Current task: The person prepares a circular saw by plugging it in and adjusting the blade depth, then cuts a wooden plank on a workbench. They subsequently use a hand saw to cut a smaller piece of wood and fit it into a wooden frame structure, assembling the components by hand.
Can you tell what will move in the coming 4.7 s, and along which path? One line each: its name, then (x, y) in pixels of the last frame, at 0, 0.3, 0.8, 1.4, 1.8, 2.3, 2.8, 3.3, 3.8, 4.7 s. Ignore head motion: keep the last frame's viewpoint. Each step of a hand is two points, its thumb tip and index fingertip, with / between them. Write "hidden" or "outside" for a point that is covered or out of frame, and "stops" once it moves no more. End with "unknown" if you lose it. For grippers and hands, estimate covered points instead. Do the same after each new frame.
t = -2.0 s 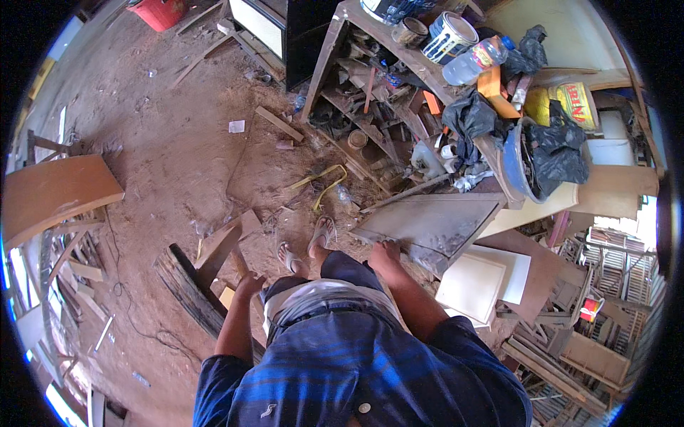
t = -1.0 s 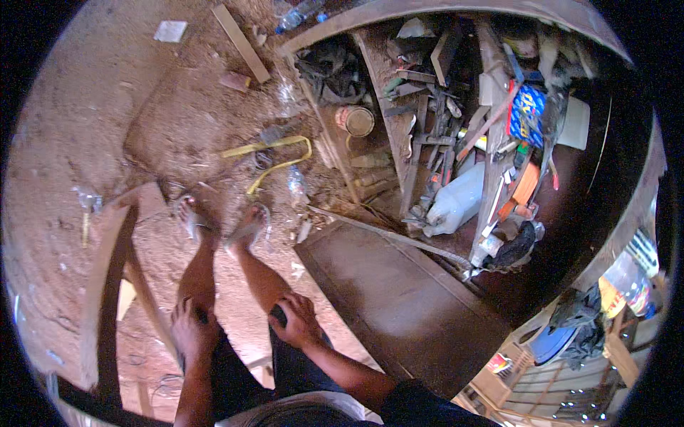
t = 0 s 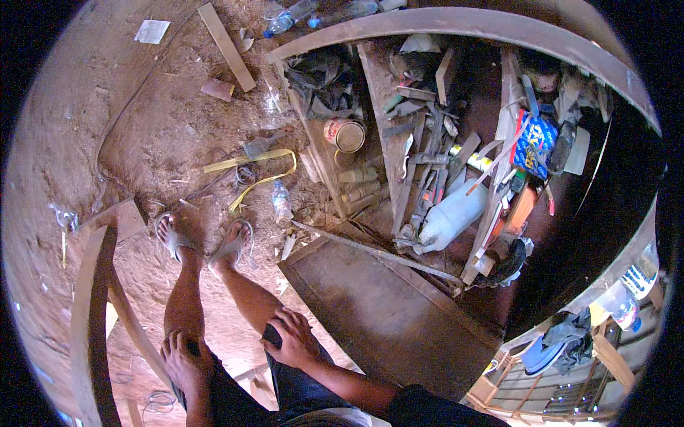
hand saw with black handle: hidden hidden hidden hidden (489, 161) (228, 336) hidden hidden hidden hidden
left hand: (196, 342)/(180, 334) (198, 341)/(181, 333) (191, 324)/(174, 321) (166, 352)/(154, 341) (171, 371)/(165, 363) unknown
right hand: (263, 340)/(272, 319) (263, 340)/(273, 321) (263, 312)/(271, 300) (500, 110)/(488, 99) (472, 192)/(458, 183) (237, 400)/(208, 371) unknown

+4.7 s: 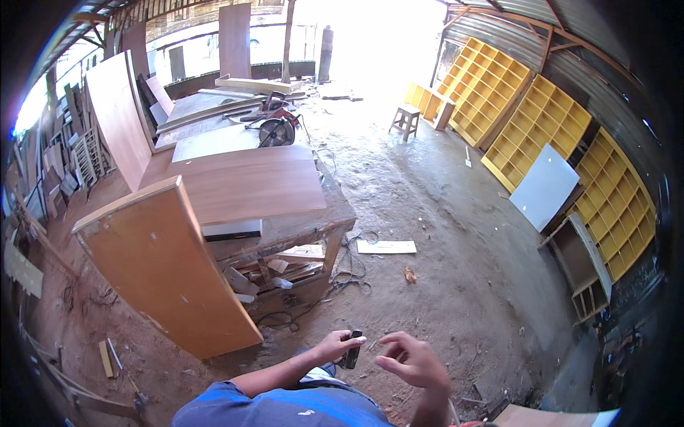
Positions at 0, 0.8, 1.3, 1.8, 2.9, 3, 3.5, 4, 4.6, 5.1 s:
hand saw with black handle: (351, 351) (471, 285) (433, 143) (405, 116) (331, 82) (327, 82) (319, 85) (320, 85) (315, 89) (316, 90)
left hand: (363, 341)/(358, 347) (446, 239)/(441, 242) (370, 223)/(363, 230) (367, 216)/(361, 222) (330, 134)/(329, 137) (324, 122)/(323, 124) (302, 89)/(299, 88) (297, 94)/(293, 93) stops
right hand: (377, 365)/(385, 341) (471, 279)/(474, 284) (440, 158)/(442, 158) (416, 126)/(419, 126) (340, 86)/(341, 88) (336, 87)/(337, 88) (327, 87)/(329, 89) (326, 87)/(328, 89) (322, 91)/(323, 92) (325, 92)/(323, 91)

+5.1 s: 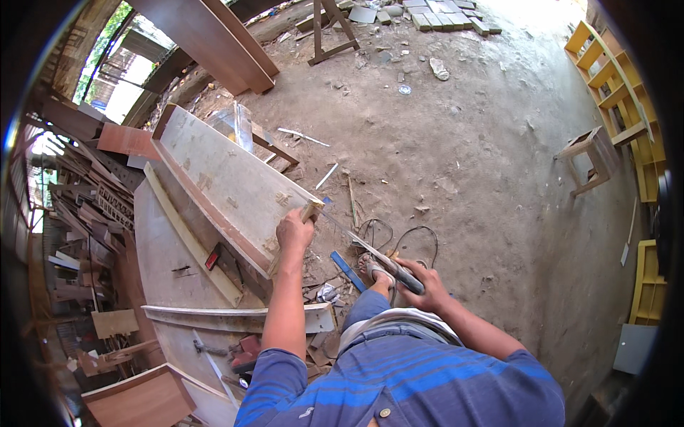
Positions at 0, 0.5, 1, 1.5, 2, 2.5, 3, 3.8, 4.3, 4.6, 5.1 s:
hand saw with black handle: (367, 248) (365, 248) (361, 245) (359, 242) (361, 242) (353, 231) (347, 224) (416, 235) (384, 245) (357, 228) (367, 229)
left hand: (312, 216)/(306, 215) (311, 216)/(304, 212) (311, 216)/(304, 213) (310, 217)/(304, 213) (306, 216)/(301, 212) (299, 208)/(295, 204) (301, 208)/(296, 203) (306, 206)/(304, 196) (301, 219)/(289, 214) stops
right hand: (397, 287)/(395, 258) (397, 290)/(396, 262) (390, 281)/(389, 253) (385, 279)/(383, 251) (390, 280)/(389, 253) (382, 267)/(379, 241) (373, 256)/(372, 231) (448, 285)/(449, 266) (405, 276)/(402, 248) (383, 255)/(379, 229) (391, 250)/(384, 228)

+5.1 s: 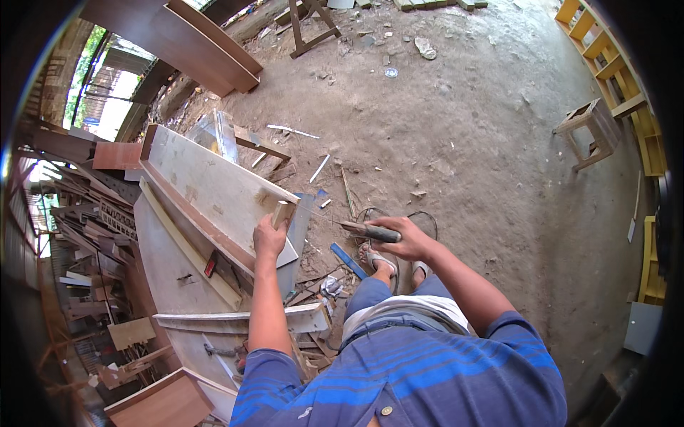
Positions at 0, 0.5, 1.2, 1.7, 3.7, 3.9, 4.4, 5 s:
hand saw with black handle: (351, 227) (411, 227) (381, 130) (331, 40) (144, 99) (139, 112) (143, 120) (147, 119)
left hand: (285, 221)/(279, 217) (289, 214)/(283, 206) (304, 212)/(303, 212) (319, 177)/(315, 181) (163, 121)/(161, 135) (163, 122)/(167, 129) stops
right hand: (376, 248)/(368, 226) (456, 260)/(453, 243) (426, 159)/(424, 148) (371, 44)/(369, 42) (149, 75)/(148, 81) (139, 89)/(140, 96) (138, 108)/(139, 117) (145, 113)/(145, 121)

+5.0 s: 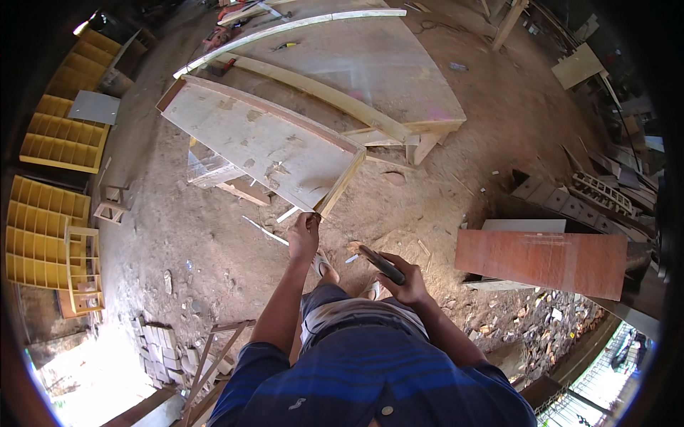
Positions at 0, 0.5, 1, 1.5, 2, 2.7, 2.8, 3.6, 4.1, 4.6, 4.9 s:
hand saw with black handle: (366, 253) (372, 259) (382, 262) (386, 266) (388, 270) (363, 254) (358, 251) (426, 277) (412, 239) (357, 252) (364, 261)
left hand: (315, 218)/(314, 216) (314, 220)/(310, 217) (313, 220)/(310, 216) (310, 221)/(308, 217) (310, 219)/(307, 216) (312, 225)/(311, 219) (310, 224)/(308, 219) (273, 247)/(274, 250) (323, 238)/(319, 229) (315, 224)/(316, 226) (316, 220)/(314, 226)
right hand: (380, 277)/(383, 255) (385, 282)/(386, 259) (393, 281)/(392, 261) (395, 288)/(394, 268) (395, 288)/(394, 267) (372, 272)/(373, 254) (367, 269)/(369, 250) (443, 308)/(446, 299) (447, 292)/(450, 276) (388, 283)/(390, 266) (392, 288)/(393, 271)

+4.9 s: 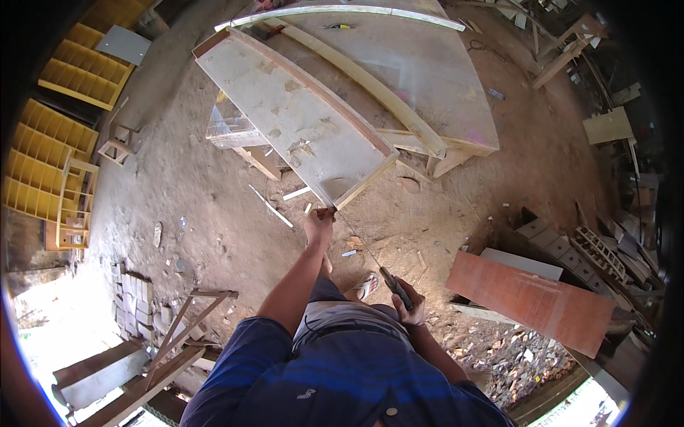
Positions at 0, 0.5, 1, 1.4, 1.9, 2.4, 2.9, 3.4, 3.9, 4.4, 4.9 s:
hand saw with black handle: (376, 263) (378, 266) (433, 324) (434, 259) (468, 167) (449, 102) stops
long narrow wooden plank: (372, 83) (372, 83) (372, 83) (372, 83) (372, 83) (372, 83) (355, 83) (365, 71) (341, 80) (286, 92) (254, 122)
left hand: (332, 208)/(328, 213) (328, 204)/(326, 210) (333, 213)/(330, 206) (336, 212)/(336, 211) (346, 223)/(344, 220) (325, 220)/(330, 228) (326, 231)/(327, 232) (303, 210)/(302, 212) (359, 105)/(362, 109) (313, 117)/(319, 117) (274, 131)/(273, 134)
right hand: (394, 295)/(399, 278) (397, 297)/(401, 281) (436, 336)/(441, 327) (444, 301)/(447, 294) (476, 213)/(474, 210) (449, 132)/(460, 124) (424, 164)/(436, 141) (453, 154)/(443, 156) (420, 213)/(440, 185) (387, 240)/(403, 202) (340, 221)/(337, 206)

